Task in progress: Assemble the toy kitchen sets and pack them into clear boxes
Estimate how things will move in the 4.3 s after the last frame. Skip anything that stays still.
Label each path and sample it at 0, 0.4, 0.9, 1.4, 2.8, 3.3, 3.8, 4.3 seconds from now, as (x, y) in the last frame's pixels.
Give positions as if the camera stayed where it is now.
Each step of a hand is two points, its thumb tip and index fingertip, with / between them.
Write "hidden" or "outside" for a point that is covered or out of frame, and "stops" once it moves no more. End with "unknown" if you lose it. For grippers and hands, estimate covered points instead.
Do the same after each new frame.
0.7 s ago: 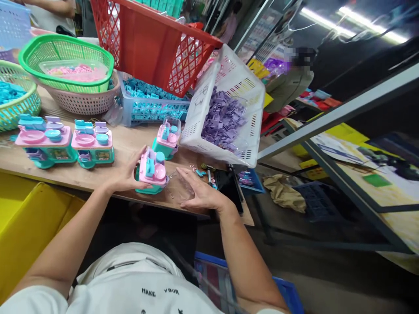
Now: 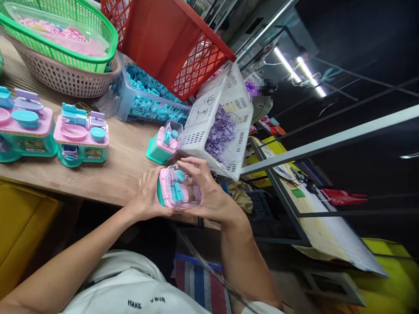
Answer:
small pink and teal toy kitchen set: (172, 188) (172, 188) (170, 189) (170, 189) (171, 189) (170, 189) (167, 187) (143, 129)
clear plastic cover: (185, 187) (184, 186) (184, 187) (184, 186) (183, 184) (177, 181) (174, 184) (144, 120)
left hand: (176, 210)/(167, 168) (180, 210)/(168, 169) (179, 210)/(169, 170) (179, 210)/(168, 170) (182, 211)/(170, 170) (180, 209)/(170, 170) (168, 205)/(160, 165) (142, 143)/(128, 118)
right hand: (173, 211)/(176, 163) (173, 211)/(172, 165) (175, 214)/(170, 171) (177, 212)/(166, 174) (177, 210)/(161, 171) (175, 209)/(153, 171) (167, 209)/(173, 165) (179, 122)/(178, 110)

